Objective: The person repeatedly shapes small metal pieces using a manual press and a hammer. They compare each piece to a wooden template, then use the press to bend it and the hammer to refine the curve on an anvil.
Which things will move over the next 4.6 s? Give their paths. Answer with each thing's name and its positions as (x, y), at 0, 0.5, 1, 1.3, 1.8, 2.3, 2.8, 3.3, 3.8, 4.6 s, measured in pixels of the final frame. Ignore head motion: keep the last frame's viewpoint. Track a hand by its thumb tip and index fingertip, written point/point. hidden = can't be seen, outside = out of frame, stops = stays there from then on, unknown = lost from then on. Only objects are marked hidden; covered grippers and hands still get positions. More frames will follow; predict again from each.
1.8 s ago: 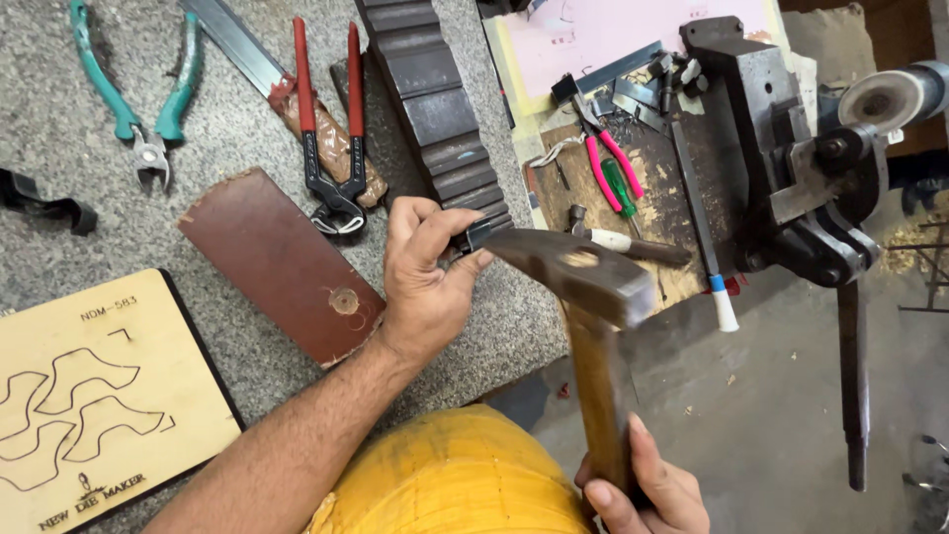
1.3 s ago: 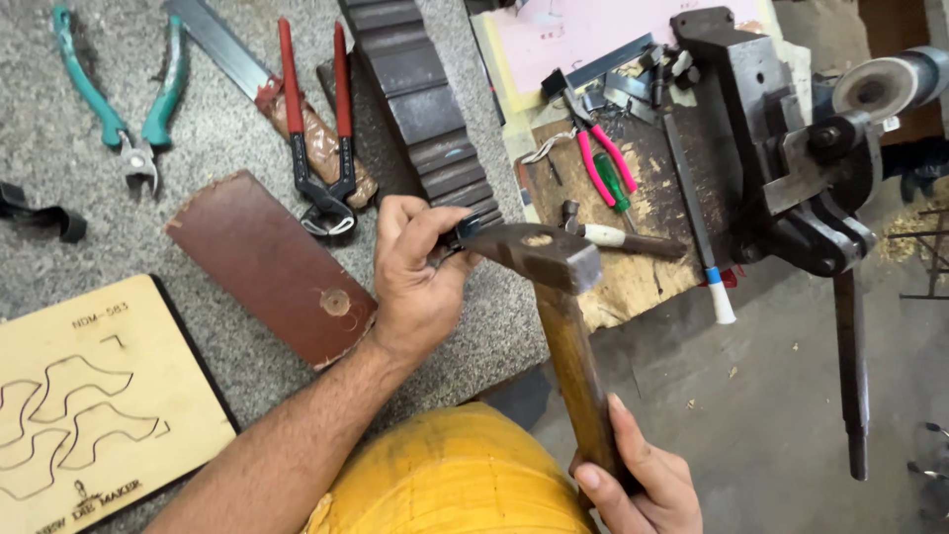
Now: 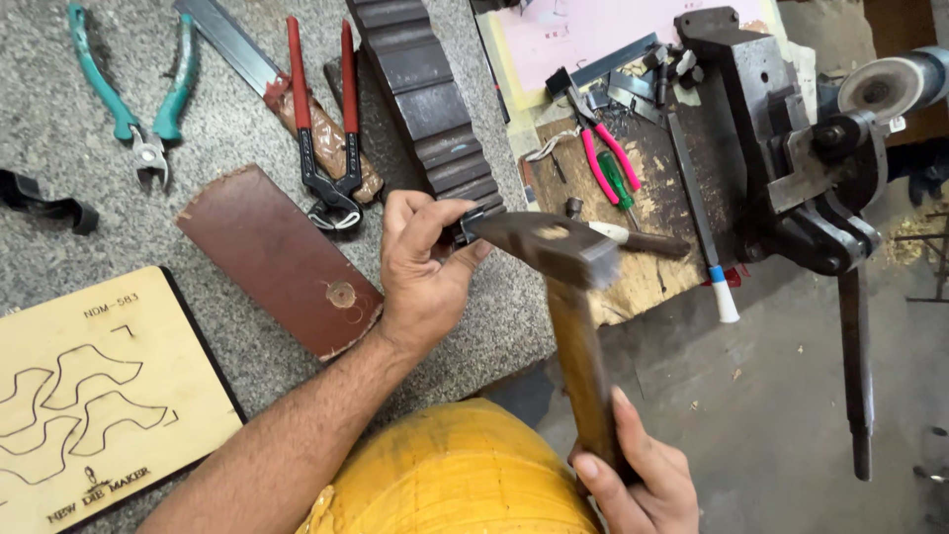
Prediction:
wooden-handled cross-peen hammer: (577, 341) (584, 337) (608, 347) (528, 334) (483, 323) stops
small bent steel strip: (463, 228) (467, 228) (466, 266) (334, 372) (24, 513) (24, 495) (34, 487) (32, 478) (4, 489) (12, 486)
left hand: (493, 243)/(475, 209) (491, 243)/(474, 212) (485, 282)/(470, 246) (347, 399)/(322, 352) outside (12, 533)/(3, 520) outside/(5, 520) (0, 528)/outside outside outside
right hand: (586, 466)/(624, 396) (594, 462)/(629, 390) (599, 456)/(637, 385) (555, 403)/(571, 362) (427, 433)/(428, 409) (175, 523)/(162, 503) (109, 489)/(109, 468) (72, 461)/(43, 452) (78, 453)/(50, 452) (85, 452)/(55, 451)

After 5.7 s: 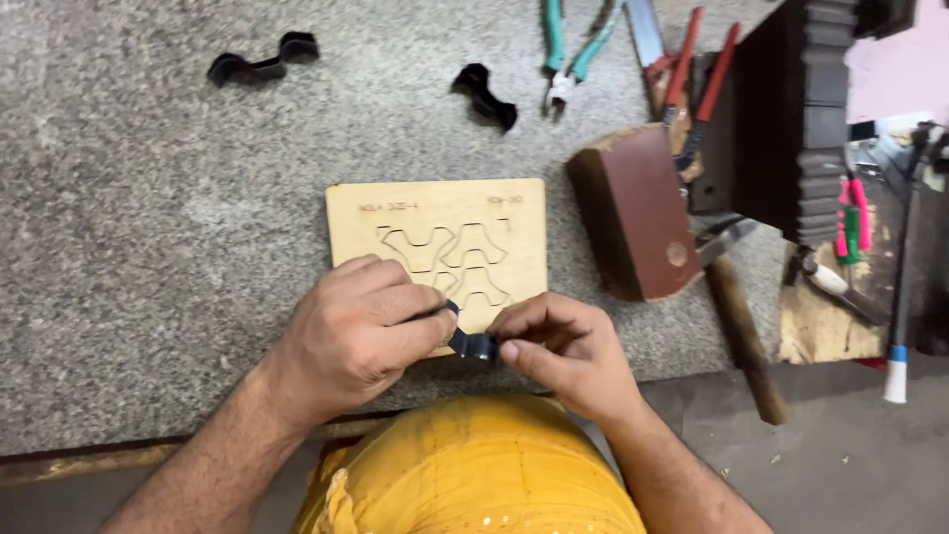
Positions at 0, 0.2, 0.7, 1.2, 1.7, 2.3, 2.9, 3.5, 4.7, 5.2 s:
wooden-handled cross-peen hammer: (737, 320) (737, 320) (737, 320) (733, 345) (857, 370) (814, 348) (830, 346) (823, 342) (834, 367) (726, 315)
small bent steel strip: (467, 341) (533, 339) (726, 341) (822, 227) (806, 222) (809, 221) (806, 220) (806, 222) (808, 253) (458, 316)
left hand: (437, 339)/(448, 322) (508, 314)/(543, 292) (722, 369)/(722, 331) (808, 255)/(817, 211) (796, 254)/(805, 210) (796, 251)/(802, 210) (794, 250)/(801, 213) (797, 251)/(803, 215) (801, 282)/(806, 242) (452, 321)/(437, 313)
right hand: (506, 351)/(507, 334) (547, 372)/(562, 340) (742, 365)/(773, 345) (750, 415)/(761, 391) (839, 457)/(887, 407) (801, 441)/(853, 398) (812, 439)/(873, 400) (807, 432)/(867, 392) (807, 435)/(864, 393) (742, 381)/(779, 348)

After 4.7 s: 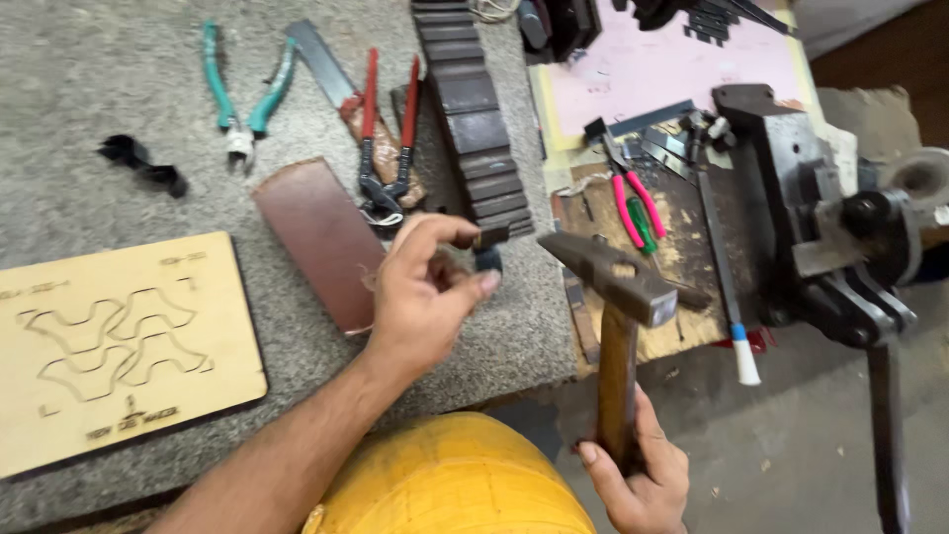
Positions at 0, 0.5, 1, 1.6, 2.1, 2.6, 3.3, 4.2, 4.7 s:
wooden-handled cross-peen hammer: (617, 363) (535, 333) (497, 330) stops
small bent steel strip: (486, 252) (123, 389) (34, 433) (48, 417) (60, 398) (68, 385) (94, 372) (105, 391) (173, 387)
left hand: (493, 282)/(476, 242) (106, 394)/(97, 390) (11, 463)/outside (38, 439)/(21, 415) (35, 416)/(26, 405) (34, 411)/(34, 398) (36, 405)/(42, 392) (78, 415)/(65, 399) (152, 418)/(141, 402)
right hand: (590, 445)/(632, 385) (557, 398)/(577, 354) (377, 447)/(381, 422) (144, 415)/(142, 383) (162, 381)/(167, 366) (167, 370)/(173, 357) (155, 366)/(156, 345) (163, 383)/(161, 353) (377, 422)/(384, 397)

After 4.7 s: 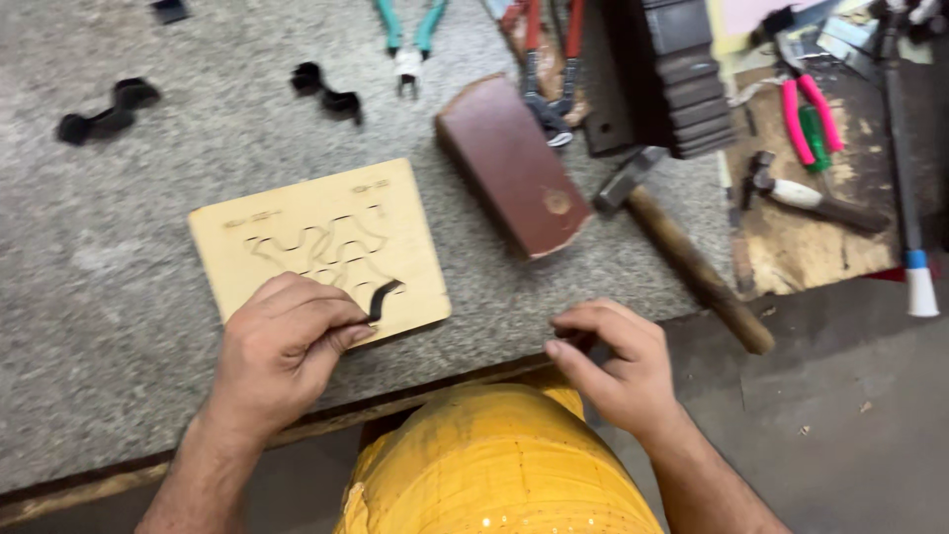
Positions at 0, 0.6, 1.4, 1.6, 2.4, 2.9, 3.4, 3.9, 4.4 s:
small bent steel strip: (378, 303) (860, 247) (936, 136) outside outside outside outside (944, 191) (522, 280)
left hand: (363, 330)/(356, 315) (822, 254)/(842, 240) (912, 138)/(926, 130) (928, 129)/(942, 120) (946, 110)/outside (941, 120)/outside outside (903, 214)/(924, 191) (484, 315)/(505, 307)
right hand: (552, 345)/(559, 321) (924, 330)/(944, 319) outside outside outside outside outside outside (653, 340)/(663, 330)

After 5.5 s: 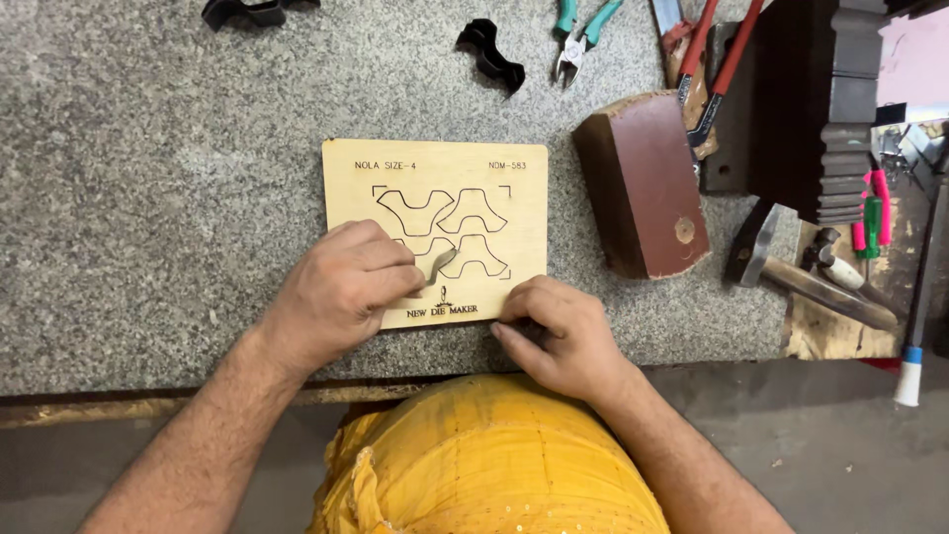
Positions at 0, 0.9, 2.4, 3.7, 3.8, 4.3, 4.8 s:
wooden-handled cross-peen hammer: (808, 286) (808, 286) (808, 286) (916, 210) (863, 176) (940, 160) (888, 159)
small bent steel strip: (436, 268) (445, 264) (727, 370) (782, 118) (773, 116) (782, 121) (775, 124)
left hand: (420, 289)/(418, 283) (414, 280)/(427, 280) (701, 368)/(722, 367) (765, 114)/(768, 76) (756, 114)/(761, 74) (760, 112)/(763, 69) (764, 110)/(763, 71)
right hand: (501, 328)/(510, 317) (498, 312)/(508, 303) (753, 345)/(795, 342) (896, 260)/outside (868, 231)/(930, 141) (943, 212)/outside (912, 223)/outside

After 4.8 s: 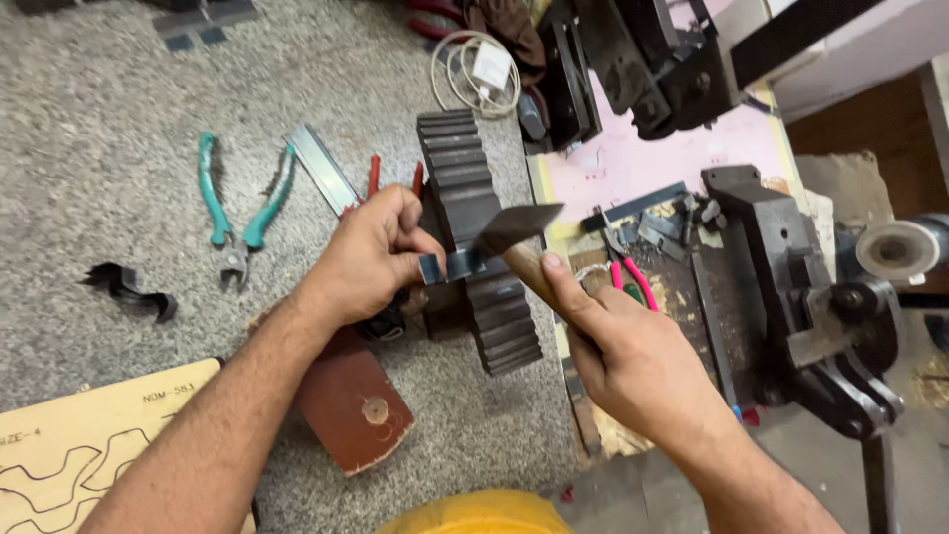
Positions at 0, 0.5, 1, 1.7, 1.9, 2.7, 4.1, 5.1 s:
wooden-handled cross-peen hammer: (540, 279) (531, 293) (587, 391) (575, 393) (575, 393) (575, 393) (575, 393) (547, 402)
small bent steel strip: (448, 266) (438, 264) (388, 356) outside outside (82, 522) (85, 513) (453, 431)
left hand: (435, 256)/(412, 228) (428, 255)/(403, 228) (370, 367)/(379, 340) outside outside outside outside/(70, 512) (461, 464)/(441, 417)
right hand: (573, 337)/(541, 254) (564, 352)/(538, 271) (574, 438)/(593, 365) outside outside (167, 501)/(156, 469) (176, 499)/(170, 462) (575, 496)/(594, 467)

